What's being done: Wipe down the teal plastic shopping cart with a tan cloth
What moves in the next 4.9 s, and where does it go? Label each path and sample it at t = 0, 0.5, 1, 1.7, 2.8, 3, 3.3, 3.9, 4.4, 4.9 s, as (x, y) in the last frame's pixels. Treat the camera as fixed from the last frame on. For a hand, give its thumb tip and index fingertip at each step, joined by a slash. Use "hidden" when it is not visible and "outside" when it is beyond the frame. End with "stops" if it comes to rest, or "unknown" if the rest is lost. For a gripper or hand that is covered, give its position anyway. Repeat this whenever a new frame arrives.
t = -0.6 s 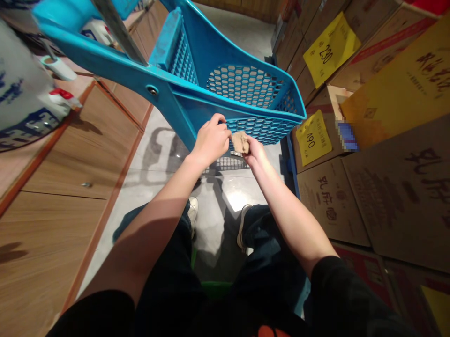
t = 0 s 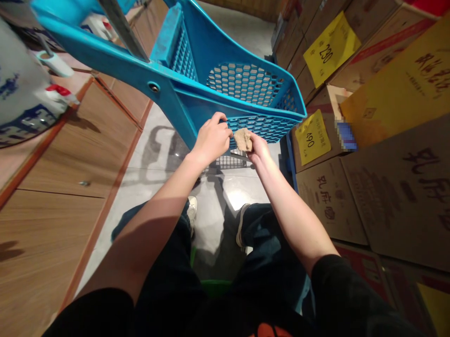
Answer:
tan cloth: (243, 140) (243, 137) (243, 128) (242, 130) (240, 133) (241, 131) (240, 131) (235, 139) stops
left hand: (227, 136)/(232, 139) (227, 136)/(231, 140) (227, 136)/(232, 139) (228, 135)/(233, 139) (224, 131)/(234, 117) stops
right hand: (242, 132)/(245, 133) (243, 130)/(245, 130) (243, 128)/(238, 124) (243, 130)/(237, 125) (241, 132)/(235, 129) (244, 128)/(238, 124) (240, 135)/(235, 132) (235, 145)/(230, 143) (236, 146)/(231, 147) (236, 144)/(231, 143)

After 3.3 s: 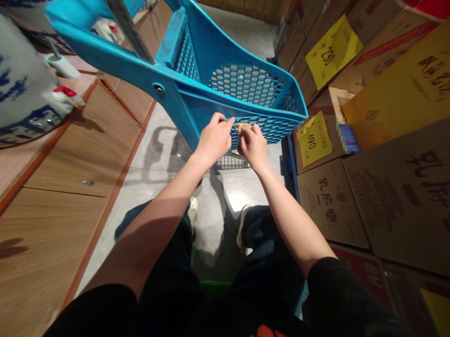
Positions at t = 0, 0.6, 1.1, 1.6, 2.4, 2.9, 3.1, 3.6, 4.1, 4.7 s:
tan cloth: (240, 132) (235, 140) (234, 142) (236, 139) (236, 139) (231, 160) (228, 160) (229, 163) (229, 161) (234, 153)
teal plastic shopping cart: (210, 82) (210, 82) (210, 83) (209, 82) (210, 82) (209, 83) (209, 83) (200, 85) (198, 86) (201, 84)
left hand: (226, 132)/(234, 119) (223, 132)/(232, 119) (223, 133)/(233, 119) (224, 132)/(233, 119) (225, 133)/(233, 119) (223, 131)/(232, 119) (222, 131)/(231, 121) (209, 131)/(220, 125) (209, 132)/(221, 126) (217, 127)/(227, 123)
right hand: (240, 136)/(235, 133) (235, 146)/(230, 144) (236, 147)/(231, 148) (236, 145)/(231, 144) (234, 148)/(229, 145) (233, 153)/(228, 150) (230, 154)/(228, 153) (228, 159)/(231, 159) (229, 157)/(231, 154) (231, 148)/(234, 148)

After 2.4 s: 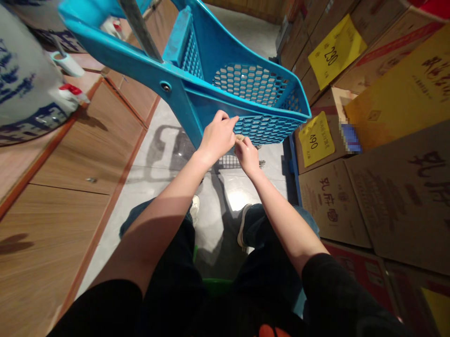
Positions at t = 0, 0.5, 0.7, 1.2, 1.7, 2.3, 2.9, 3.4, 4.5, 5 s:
tan cloth: (239, 139) (234, 159) (231, 159) (232, 162) (232, 160) (236, 152) stops
teal plastic shopping cart: (215, 81) (214, 82) (214, 82) (206, 84) stops
left hand: (229, 132)/(237, 118) (228, 130)/(237, 119) (226, 130)/(235, 120) (213, 129)/(224, 124) (213, 130)/(225, 125) (222, 126)/(231, 122) (224, 128)/(238, 99) (225, 125)/(238, 100) (228, 123)/(238, 101) (231, 124)/(239, 101)
right hand: (237, 147)/(232, 144) (236, 152)/(231, 150) (233, 153)/(231, 152) (231, 158)/(234, 158) (232, 156)/(234, 153) (234, 148)/(237, 147) (235, 143)/(237, 143) stops

